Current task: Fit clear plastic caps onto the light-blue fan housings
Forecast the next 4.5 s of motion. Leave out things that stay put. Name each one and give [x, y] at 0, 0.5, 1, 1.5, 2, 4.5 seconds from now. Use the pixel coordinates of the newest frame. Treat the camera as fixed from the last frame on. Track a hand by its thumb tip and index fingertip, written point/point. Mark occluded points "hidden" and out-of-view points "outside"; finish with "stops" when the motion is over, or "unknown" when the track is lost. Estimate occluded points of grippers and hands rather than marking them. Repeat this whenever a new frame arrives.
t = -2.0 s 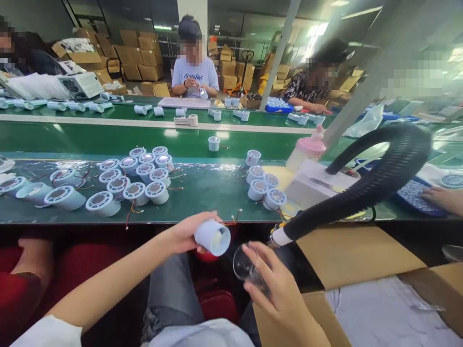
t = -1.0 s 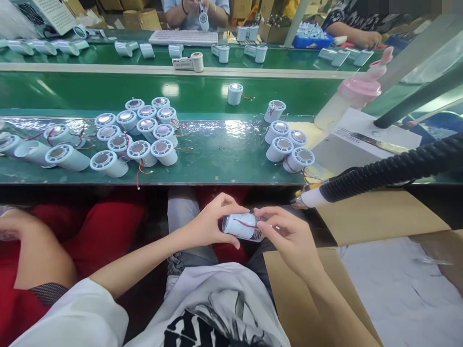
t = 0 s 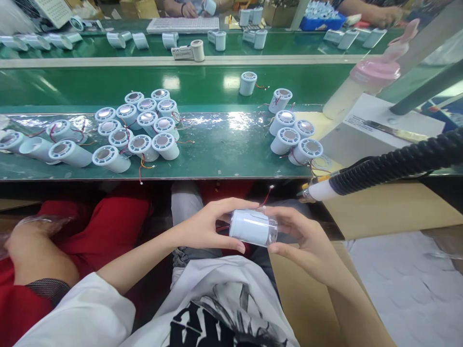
light-blue fan housing: [250, 227] [251, 228] [251, 230] [254, 233] [295, 209] [314, 74]
clear plastic cap: [259, 228] [261, 230] [260, 231] [264, 235] [303, 215] [315, 80]
left hand: [246, 255]/[260, 206] [243, 257]/[260, 207] [241, 260]/[262, 210] [242, 262]/[264, 210] [278, 220]/[287, 193] [277, 155]/[286, 132]
right hand: [266, 242]/[262, 214] [271, 232]/[264, 215] [273, 222]/[262, 218] [273, 214]/[260, 224] [292, 206]/[276, 211] unknown

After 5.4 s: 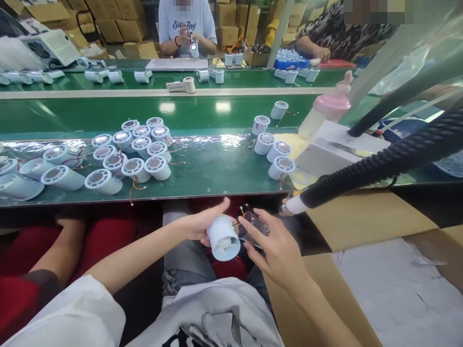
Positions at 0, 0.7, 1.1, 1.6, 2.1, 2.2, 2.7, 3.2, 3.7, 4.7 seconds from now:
light-blue fan housing: hidden [235, 237] [239, 239] [239, 247] [240, 249] [240, 249] [242, 251] [244, 242] [271, 222] [263, 236]
clear plastic cap: [253, 228] [244, 241] [245, 241] [245, 248] [246, 249] [246, 250] [250, 253] [252, 246] [276, 227] [288, 250]
right hand: [250, 239]/[237, 219] [251, 233]/[255, 248] [252, 254]/[249, 238] [252, 267]/[252, 238] [255, 256]/[253, 236] [255, 251]/[254, 237] [257, 235]/[254, 243] [258, 225]/[246, 245] [280, 220]/[265, 222] [293, 229]/[283, 240]

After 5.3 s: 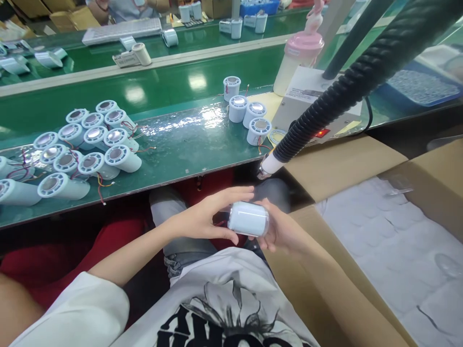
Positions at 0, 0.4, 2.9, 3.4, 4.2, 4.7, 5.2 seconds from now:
light-blue fan housing: [247, 219] [234, 222] [187, 73] stops
clear plastic cap: [253, 220] [241, 223] [189, 76] stops
light-blue fan housing: [237, 108] [237, 108] hidden [211, 217] [219, 212] [228, 217] [227, 220]
clear plastic cap: hidden hidden [248, 219] [236, 216] [225, 214] [233, 217] [232, 220]
left hand: [237, 244]/[257, 198] [235, 247]/[247, 200] unknown
right hand: [257, 198]/[246, 219] [254, 245]/[248, 209] [250, 228]/[241, 207] [231, 226]/[225, 220] [231, 216]/[236, 223] [243, 210]/[246, 214] [239, 235]/[234, 208]

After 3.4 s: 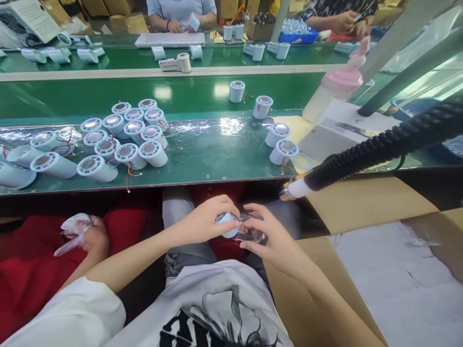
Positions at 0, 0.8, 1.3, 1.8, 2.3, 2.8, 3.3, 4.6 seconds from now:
light-blue fan housing: [227, 225] [235, 221] [245, 228] [244, 231] [245, 234] [259, 217] [272, 202] [255, 238]
clear plastic cap: [250, 228] [242, 225] [251, 229] [251, 232] [253, 236] [265, 221] [276, 207] [262, 241]
left hand: [238, 224]/[241, 224] [245, 235]/[246, 209] [247, 248]/[254, 212] [242, 255]/[255, 210] [240, 258]/[254, 212] [256, 229]/[261, 190] [275, 207]/[277, 182] [245, 266]/[267, 215]
right hand: [244, 237]/[239, 230] [248, 228]/[251, 236] [264, 225]/[265, 230] [256, 249]/[254, 221] [257, 246]/[257, 221] [271, 230]/[274, 214] [282, 217]/[282, 205] [266, 262]/[272, 231]

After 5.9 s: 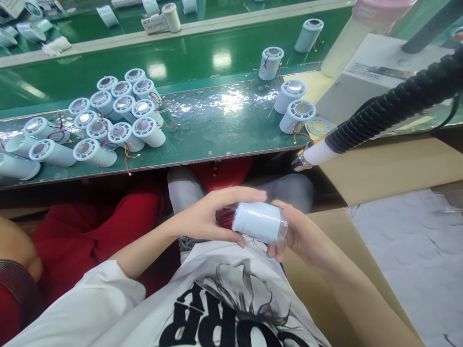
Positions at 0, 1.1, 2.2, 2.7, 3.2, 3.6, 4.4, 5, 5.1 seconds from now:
light-blue fan housing: [258, 222] [259, 215] [247, 77] [242, 22] stops
clear plastic cap: [266, 225] [267, 217] [249, 81] [242, 28] stops
light-blue fan housing: [271, 64] [271, 64] [271, 64] [260, 59] [227, 157] [232, 202] [244, 204] [246, 209] [246, 209]
clear plastic cap: hidden hidden hidden hidden [301, 213] [255, 201] [250, 206] [253, 210] [252, 210]
left hand: [242, 249]/[269, 198] [247, 239]/[265, 186] unknown
right hand: [280, 203]/[269, 220] [270, 231]/[265, 198] [458, 184]/[456, 190] unknown

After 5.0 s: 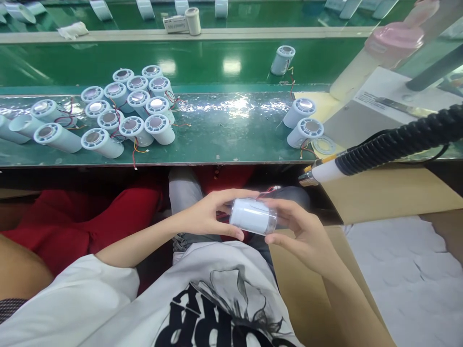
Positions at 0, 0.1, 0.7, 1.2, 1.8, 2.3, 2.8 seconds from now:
light-blue fan housing: [250, 216] [250, 217] [250, 219] [250, 223] [254, 217] [281, 188] [267, 209]
clear plastic cap: [258, 218] [258, 218] [259, 221] [260, 225] [263, 220] [287, 194] [277, 212]
left hand: [243, 242]/[259, 195] [242, 242]/[260, 196] [238, 246]/[261, 199] [238, 248]/[264, 203] [241, 243]/[262, 189] [278, 197]/[293, 167] [260, 228]/[280, 191]
right hand: [263, 237]/[264, 205] [264, 237]/[264, 206] [269, 218]/[264, 206] [272, 210]/[264, 217] [268, 198]/[253, 225] [292, 185]/[274, 191] [288, 193]/[261, 220]

